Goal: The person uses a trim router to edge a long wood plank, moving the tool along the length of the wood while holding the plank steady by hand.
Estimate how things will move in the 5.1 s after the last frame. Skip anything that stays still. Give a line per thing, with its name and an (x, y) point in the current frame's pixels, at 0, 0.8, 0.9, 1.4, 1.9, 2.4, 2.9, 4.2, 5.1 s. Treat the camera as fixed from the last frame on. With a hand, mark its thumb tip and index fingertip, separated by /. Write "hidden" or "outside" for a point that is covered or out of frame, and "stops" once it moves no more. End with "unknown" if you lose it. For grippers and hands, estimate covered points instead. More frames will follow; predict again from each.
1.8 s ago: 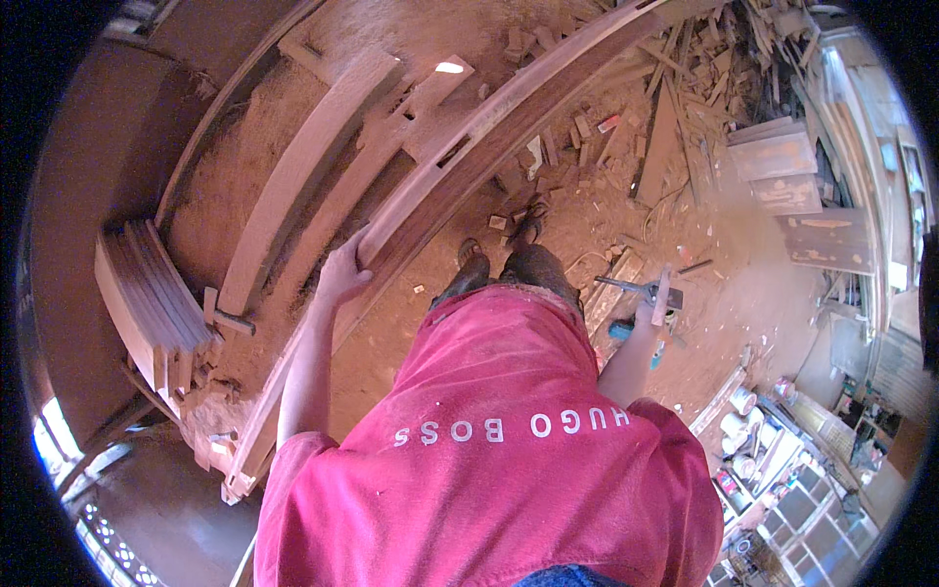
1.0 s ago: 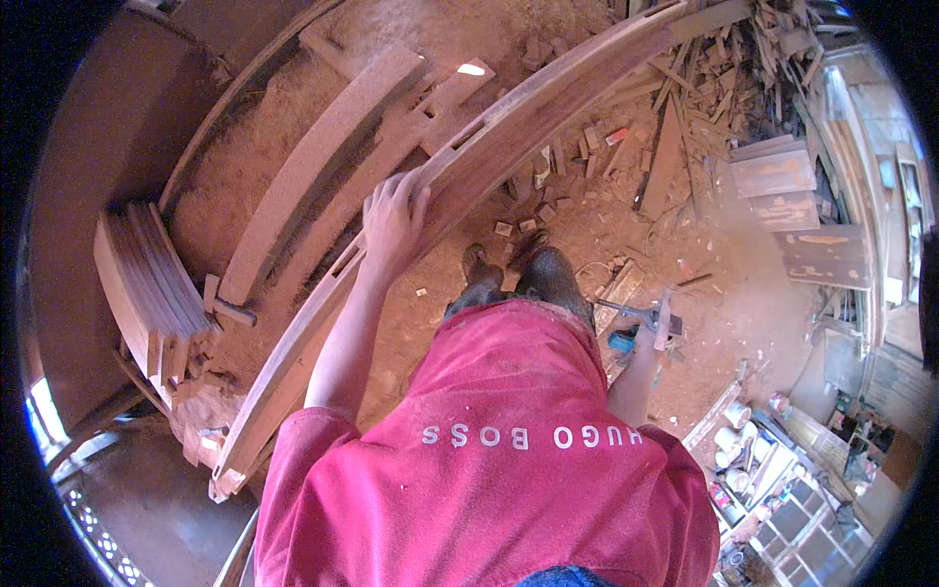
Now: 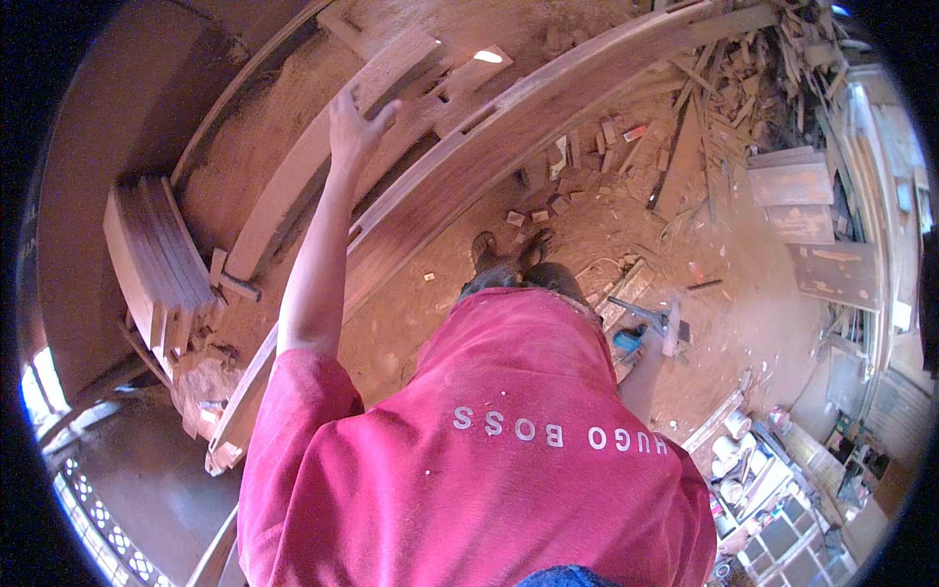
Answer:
long mortised wood plank: (437, 179) (398, 208) (393, 214) (373, 249) (381, 244) (381, 241) (384, 230) (381, 218) (457, 270)
blue trim router with edge guide: (668, 335) (672, 317) (672, 315) (689, 293) (699, 270) (690, 258) (668, 248) (632, 235) (677, 292)
left hand: (396, 100)/(356, 87) (429, 197)/(402, 171) (419, 207)/(386, 178) (352, 253)/(341, 237) (352, 248)/(342, 237) (353, 252)/(341, 240) (361, 273)/(346, 257) (441, 207)/(412, 172) (509, 260)/(486, 244)
right hand: (670, 305)/(670, 299) (664, 305)/(682, 285) (662, 302)/(679, 282) (677, 280)/(687, 261) (686, 251)/(693, 234) (678, 242)/(681, 228) (652, 237)/(653, 224) (629, 227)/(633, 215) (655, 270)/(663, 259)

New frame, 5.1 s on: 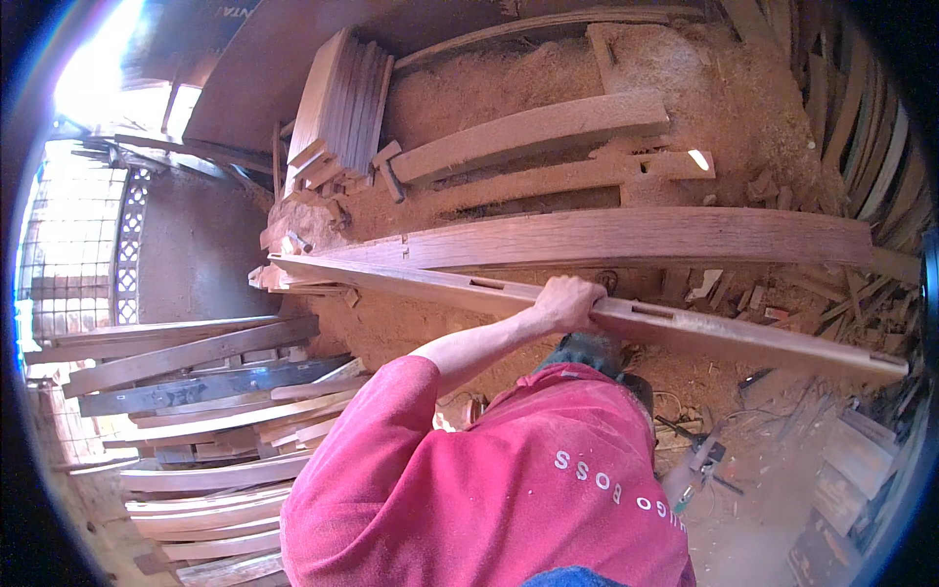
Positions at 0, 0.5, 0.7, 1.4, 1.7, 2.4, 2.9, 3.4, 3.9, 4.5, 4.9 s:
long mortised wood plank: (558, 305) (564, 257) (567, 234) (564, 232) (568, 226) (613, 362) (648, 378) (692, 372) (622, 267) (526, 277) (538, 245)
blue trim router with edge guide: (698, 470) (706, 462) (708, 463) (713, 443) (709, 444) (687, 486) (686, 498) (689, 494) (704, 473) (710, 480) (706, 466)
left hand: (599, 330)/(594, 305) (608, 260)/(599, 241) (605, 226)/(601, 211) (571, 244)/(570, 218) (567, 230)/(564, 211) (586, 377)/(583, 344) (627, 391)/(628, 352) (672, 382)/(672, 347) (554, 205)/(515, 149) (303, 270)/(334, 235) (383, 250)/(391, 247)
right hand: (699, 438)/(712, 435) (707, 452)/(720, 451) (709, 454)/(722, 453) (712, 427)/(725, 426) (720, 413)/(733, 413) (714, 449)/(721, 451) (717, 463)/(723, 464) (726, 454)/(731, 455) (745, 431)/(748, 431) (758, 438)/(759, 434) (755, 433)/(755, 428)

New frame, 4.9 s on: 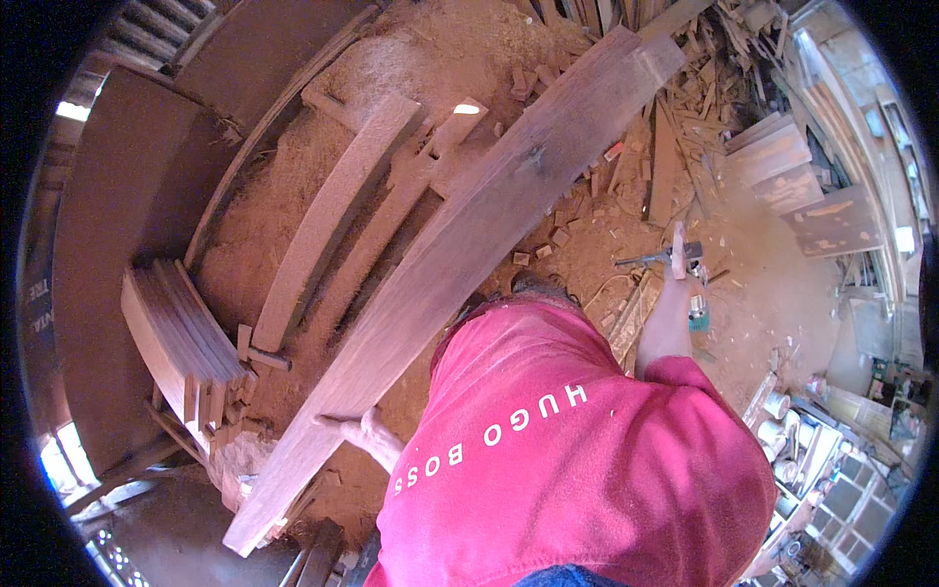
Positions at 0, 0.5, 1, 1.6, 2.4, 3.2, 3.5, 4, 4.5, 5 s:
long mortised wood plank: (418, 286) (422, 276) (432, 277) (429, 263) (441, 273) (483, 230) stops
blue trim router with edge guide: (691, 282) (679, 281) (688, 298) (698, 297) (610, 150) (577, 141) (564, 151) (605, 99) (646, 53) (662, 43)
left hand: (319, 411)/(321, 405) (332, 385)/(344, 370) (374, 396)/(377, 405) (403, 344)/(372, 296) (401, 368)/(373, 321) (499, 157)/(497, 154) (492, 160)/(489, 158) (490, 163)/(488, 160) stops
right hand: (694, 226)/(690, 224) (682, 225)/(676, 222) (695, 245)/(688, 240) (710, 272)/(701, 258) (571, 140)/(618, 150) (543, 134)/(588, 145) (530, 145)/(580, 147) (576, 92)/(615, 101) (616, 49)/(649, 62) (643, 33)/(676, 47)

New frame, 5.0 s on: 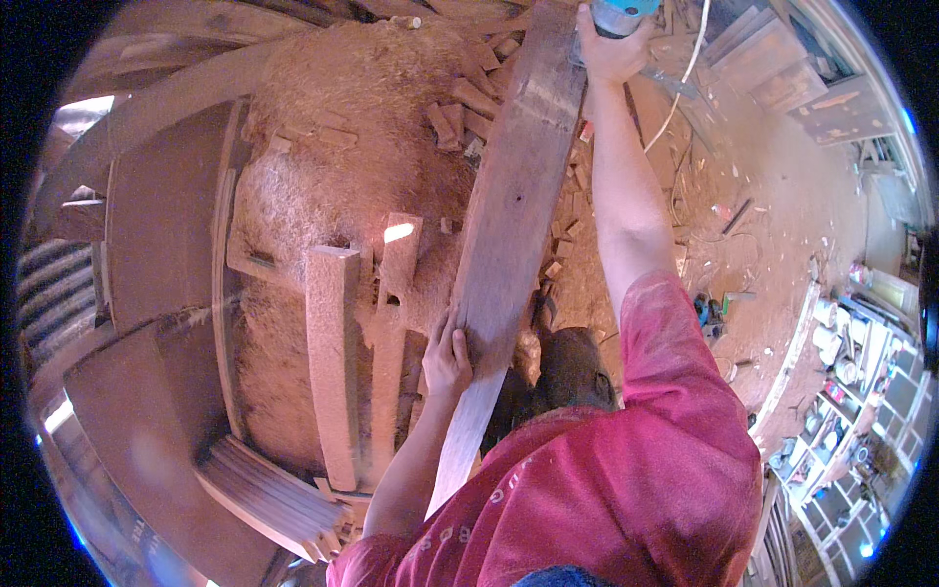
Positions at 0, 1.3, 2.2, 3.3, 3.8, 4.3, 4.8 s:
blue trim router with edge guide: (619, 15) (578, 218) (616, 82) outside (613, 31) (488, 433) (514, 376)
left hand: (457, 331)/(452, 310) (457, 326)/(453, 306) (460, 332)/(456, 308) (461, 336)/(457, 315) (453, 332)/(451, 313) (457, 309)/(455, 290) (458, 312)/(457, 293)
right hand: (584, 9)/(643, 14) (529, 217)/(594, 205) (560, 84)/(643, 77) outside/(650, 1) (559, 50)/(625, 43) (465, 434)/(493, 415) (470, 372)/(509, 358)

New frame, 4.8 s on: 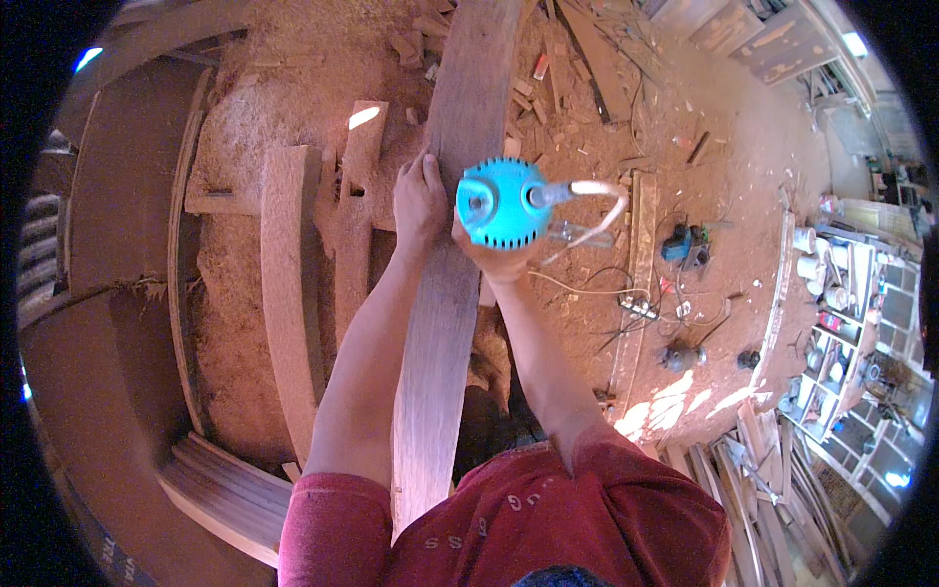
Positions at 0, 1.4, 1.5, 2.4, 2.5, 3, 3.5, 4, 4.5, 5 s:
blue trim router with edge guide: (503, 207) (465, 341) (458, 404) (512, 175) (514, 142) (535, 52) (480, 355) (525, 192) (541, 56) outside
right hand: (448, 213)/(493, 183) (446, 340)/(482, 309) (436, 393)/(476, 369) (459, 189)/(514, 159) (463, 156)/(525, 132) (484, 68)/(555, 47) (457, 331)/(466, 303) (480, 190)/(501, 156) (482, 70)/(551, 45) (498, 1)/outside

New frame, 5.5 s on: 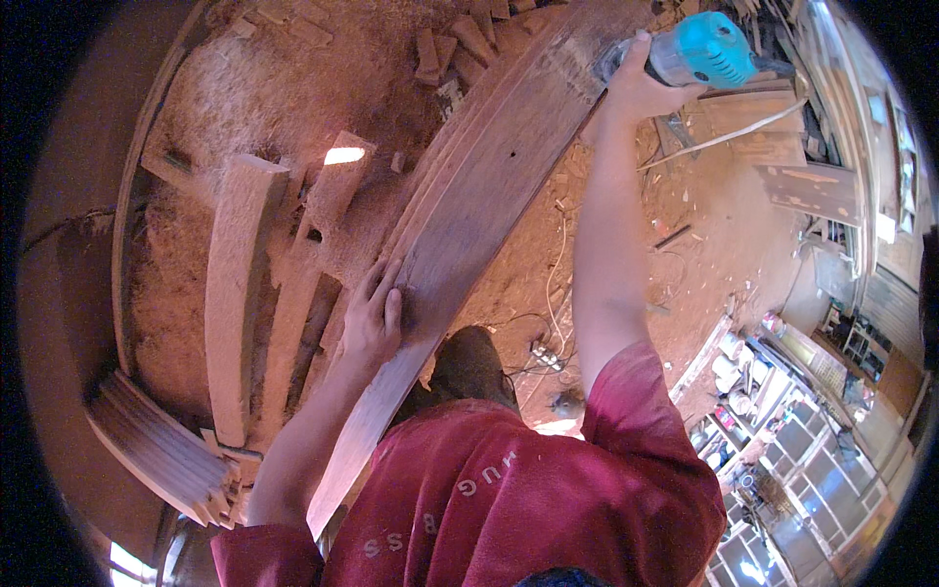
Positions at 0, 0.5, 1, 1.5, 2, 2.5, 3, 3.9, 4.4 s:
blue trim router with edge guide: (693, 54) (716, 26) (727, 7) (734, 97) (442, 440) (355, 496) (366, 471) (417, 424) (352, 494)
left hand: (394, 291)/(395, 261) (395, 296)/(394, 265) (394, 299)/(393, 268) (399, 285)/(398, 257) (331, 361)/(330, 331) (318, 440)/(318, 417) (317, 435)/(315, 414) (318, 444)/(318, 422) (313, 438)/(311, 415)
right hand: (637, 31)/(707, 67) (664, 4)/(725, 42) outside/(735, 33) (697, 73)/(730, 88) (393, 442)/(436, 427) (331, 490)/(357, 491) (335, 463)/(359, 462) (378, 412)/(435, 427) (324, 490)/(355, 493)

